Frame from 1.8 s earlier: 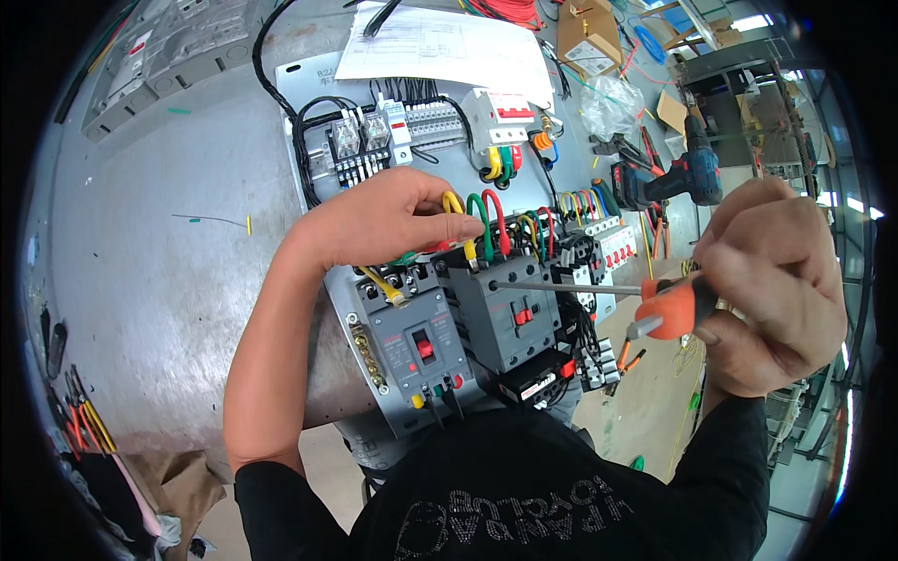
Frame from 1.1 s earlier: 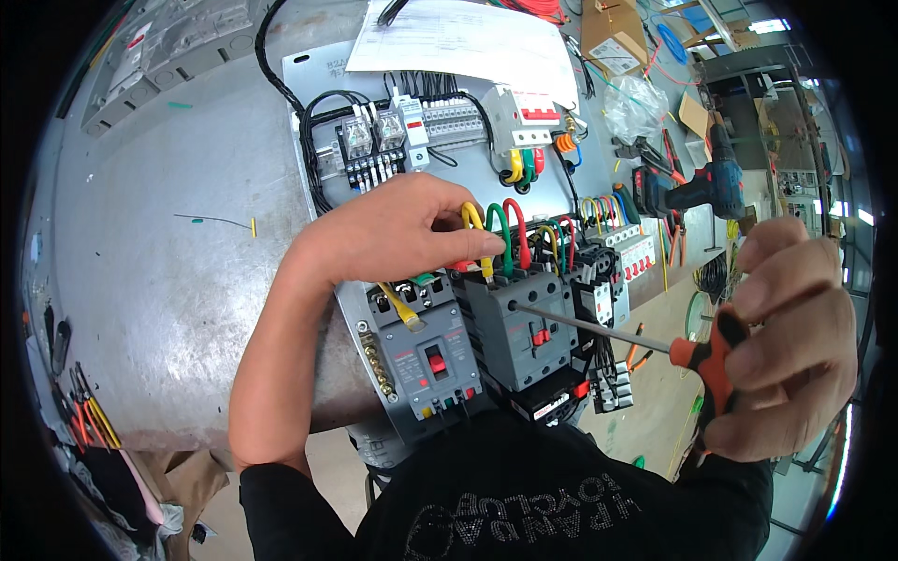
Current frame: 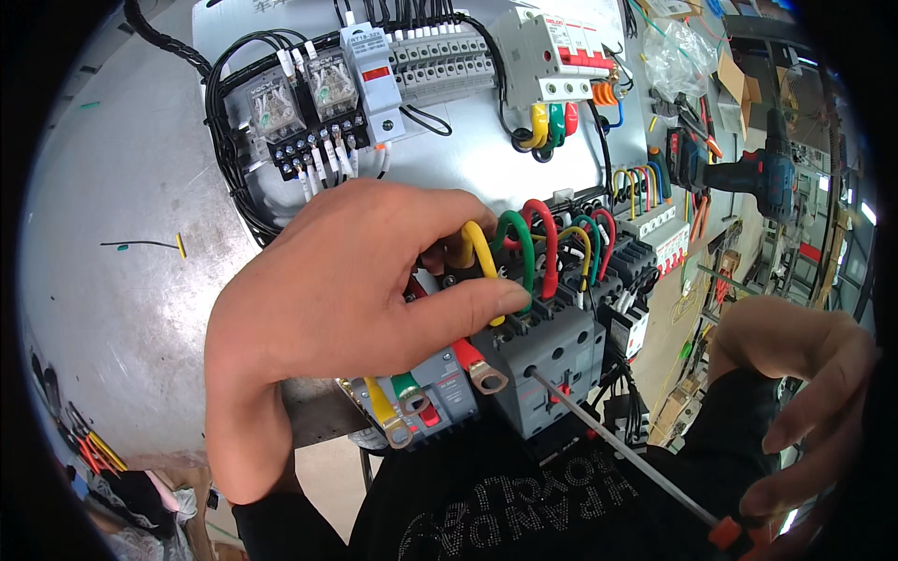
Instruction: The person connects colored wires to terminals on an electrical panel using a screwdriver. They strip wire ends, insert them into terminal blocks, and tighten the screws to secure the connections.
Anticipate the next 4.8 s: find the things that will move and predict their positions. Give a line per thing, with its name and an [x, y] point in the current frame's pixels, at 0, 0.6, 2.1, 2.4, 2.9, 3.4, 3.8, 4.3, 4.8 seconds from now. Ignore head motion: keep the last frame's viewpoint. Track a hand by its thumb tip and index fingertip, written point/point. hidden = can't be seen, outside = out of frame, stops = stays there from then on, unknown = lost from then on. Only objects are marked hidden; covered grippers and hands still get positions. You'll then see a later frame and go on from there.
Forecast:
orange and black T-handle hex key: [735, 537] [731, 532] [715, 548] [729, 544] [739, 503] [732, 461] [712, 505] [697, 483] [717, 502]
thick yellow wire: [481, 250] [478, 256] [478, 237] [485, 238] [483, 228] [478, 229] [487, 223] [475, 230] [480, 230]
left hand: [477, 310]/[459, 255] [466, 320]/[466, 247] [489, 276]/[460, 265] [498, 281]/[462, 264] [494, 269]/[450, 263] [506, 260]/[450, 269] [517, 254]/[445, 255] [508, 267]/[453, 261] [505, 278]/[456, 260]
right hand: [725, 517]/[746, 554] [730, 504]/[752, 534] [716, 555]/outside [731, 516]/[734, 554] [715, 536]/[739, 556] [738, 490]/[727, 524] [710, 492]/outside [694, 487]/[666, 553] [673, 516]/outside

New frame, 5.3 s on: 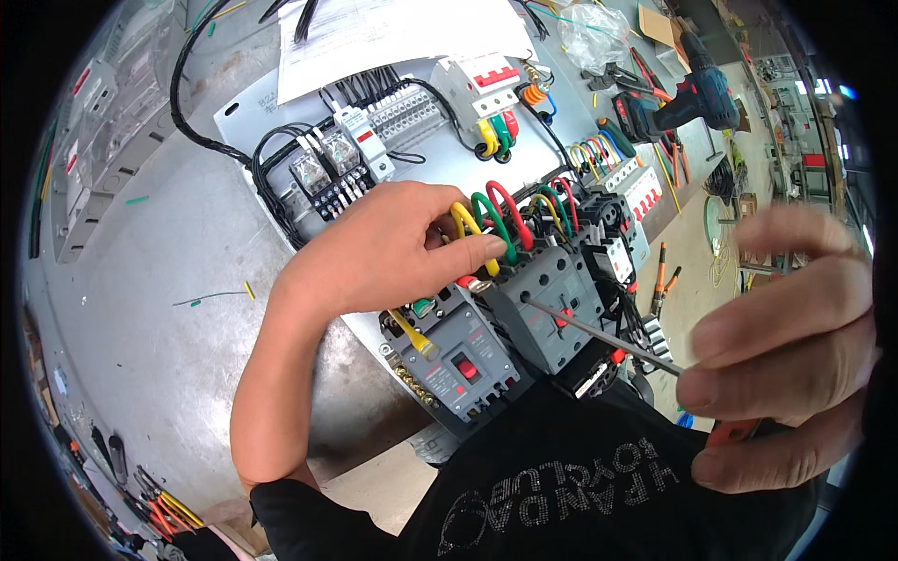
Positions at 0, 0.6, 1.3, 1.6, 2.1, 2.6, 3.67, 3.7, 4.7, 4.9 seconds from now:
orange and black T-handle hex key: [730, 429] [750, 377] [752, 385] [765, 410] [751, 412] [754, 395] [733, 377] [727, 376] [719, 358] [737, 355]
thick yellow wire: [467, 222] [476, 226] [477, 220] [477, 228] [462, 233] [475, 247] [477, 218] stops
left hand: [489, 249]/[446, 249] [493, 259]/[452, 255] [488, 253]/[440, 249] [483, 260]/[441, 253] [474, 260]/[453, 234] [489, 273]/[457, 248] [504, 235]/[441, 247] stops
right hand: [723, 430]/[702, 461] [758, 493]/[871, 293] [738, 419]/[710, 463] [738, 439]/[729, 477] [744, 409]/[731, 368] [749, 413]/[728, 361] [752, 462]/[670, 198] [754, 462]/[675, 217] [712, 436]/[714, 263] [734, 444]/[678, 161]

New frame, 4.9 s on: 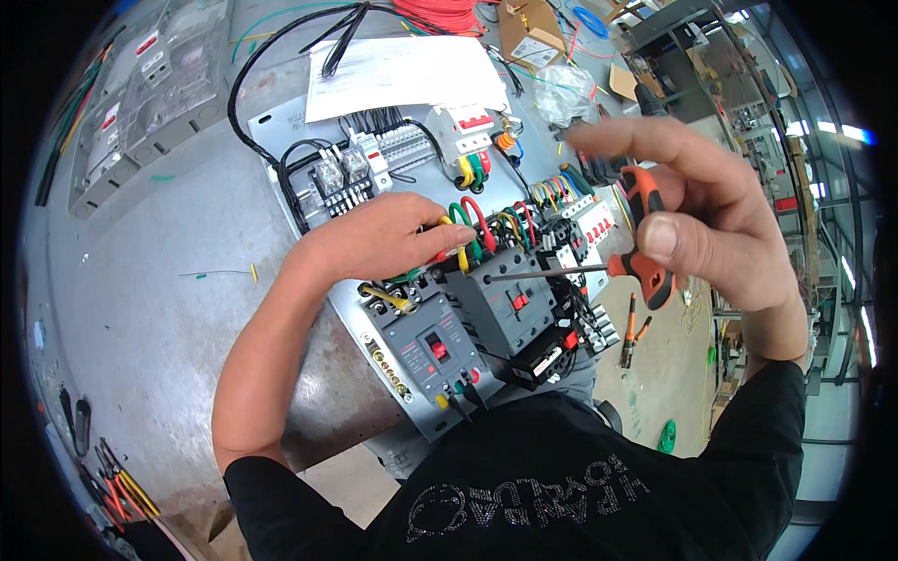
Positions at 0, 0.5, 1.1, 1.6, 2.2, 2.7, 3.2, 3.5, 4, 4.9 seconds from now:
orange and black T-handle hex key: [643, 264] [630, 251] [640, 249] [653, 283] [655, 274] [663, 276] [661, 252] [664, 274] [662, 256] [656, 281]
right hand: [651, 307]/[587, 155] [645, 326]/[615, 188] [644, 327]/[621, 219] [670, 376]/[611, 186] [688, 360]/[607, 245] [684, 357]/[587, 161] [638, 245]/[610, 196] [700, 380]/[622, 244] [686, 347]/[599, 163] [616, 344]/[589, 273]

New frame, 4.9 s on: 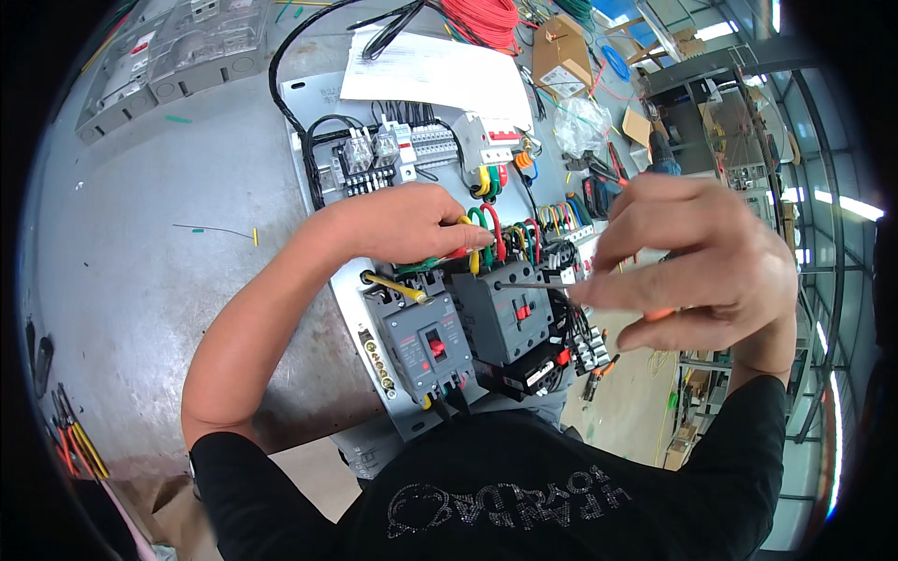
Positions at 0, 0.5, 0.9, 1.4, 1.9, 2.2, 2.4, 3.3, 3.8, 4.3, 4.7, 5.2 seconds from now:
orange and black T-handle hex key: [657, 311] [663, 302] [648, 269] [595, 250] hidden hidden hidden hidden [581, 201] stops
thick yellow wire: [470, 227] [469, 228] [467, 226] [464, 244] [434, 229] [415, 225] [402, 228] [424, 221] [445, 224] stops
left hand: [487, 242]/[436, 252] [485, 246]/[439, 256] [488, 238]/[435, 254] [470, 230]/[443, 236] [416, 239]/[419, 223] [402, 221]/[407, 208] [401, 205]/[401, 208] [423, 235]/[420, 239] [433, 241]/[422, 231] [426, 244]/[420, 235] [431, 239]/[417, 236] [427, 232]/[412, 231]
right hand: [625, 359]/[609, 291] [604, 368]/[561, 314] [585, 309]/[572, 240] [580, 318]/[555, 264] [546, 323]/[508, 289] [540, 271]/[509, 256] [535, 282]/[505, 265] [515, 157]/[512, 131] [454, 228]/[447, 212] [454, 230]/[454, 218] [459, 218]/[460, 215] [452, 210]/[447, 201]

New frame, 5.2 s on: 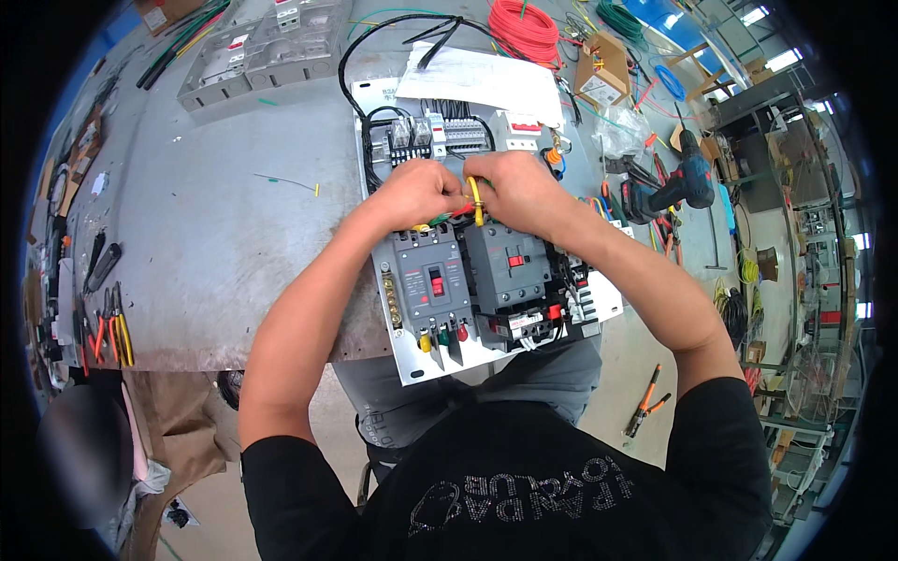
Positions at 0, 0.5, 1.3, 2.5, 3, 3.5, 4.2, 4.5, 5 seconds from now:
thick yellow wire: [476, 195] [478, 196] [480, 196] [486, 197] [484, 194] [485, 193] [489, 220] [473, 204] [456, 202]
left hand: [457, 205]/[446, 205] [466, 201]/[457, 203] [463, 199]/[452, 206] [467, 195]/[463, 205] [469, 195]/[466, 205] [472, 187]/[489, 182] [486, 190]/[482, 204] [457, 201]/[473, 192] [440, 214]/[453, 207]
right hand: [475, 184]/[473, 178] [485, 191]/[473, 182] [476, 203]/[485, 195] [490, 210]/[489, 197] [489, 207]/[487, 196] [481, 202]/[481, 193] [488, 210]/[517, 208] [532, 136]/[513, 136] [478, 181]/[467, 178]

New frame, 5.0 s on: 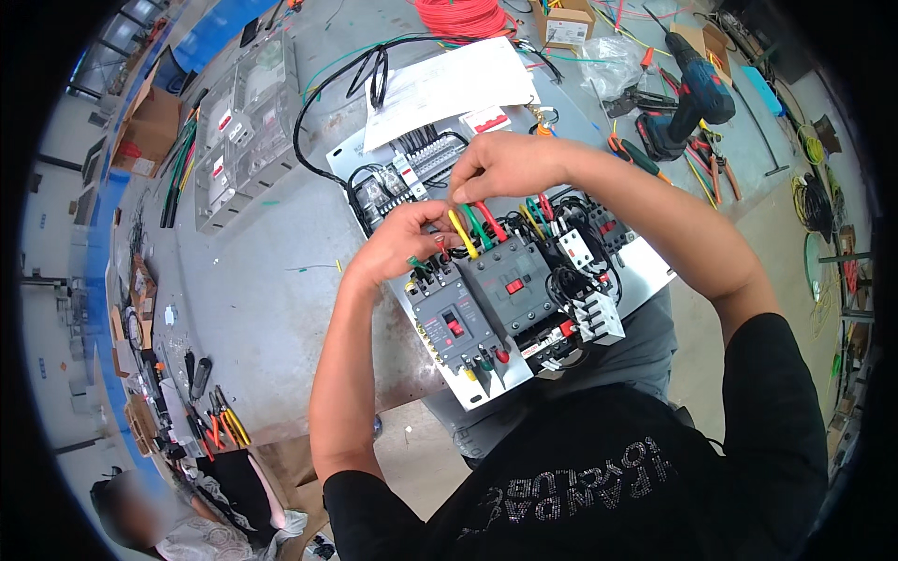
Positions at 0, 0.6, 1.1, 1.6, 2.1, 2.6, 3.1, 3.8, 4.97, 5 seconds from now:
orange and black T-handle hex key: [617, 146] [617, 146] [617, 146] [617, 146] [617, 146] [617, 146] [617, 146] hidden [318, 288] [308, 290]
left hand: [452, 244]/[462, 231] [447, 231]/[455, 213] [448, 228]/[452, 218] [387, 230]/[389, 216] [525, 390]/[523, 385] [564, 364]/[555, 360] [532, 348]/[526, 340] [549, 416]/[551, 394] [341, 317]/[326, 296] [330, 316]/[316, 296]
right hand: [465, 204]/[458, 202] [493, 221]/[471, 211] [483, 221]/[476, 212] [466, 206]/[485, 207] [547, 180]/[545, 179] [670, 214]/[671, 223] [653, 208]/[652, 214] [601, 143]/[600, 119] [550, 249]/[517, 209] [570, 233]/[542, 197]

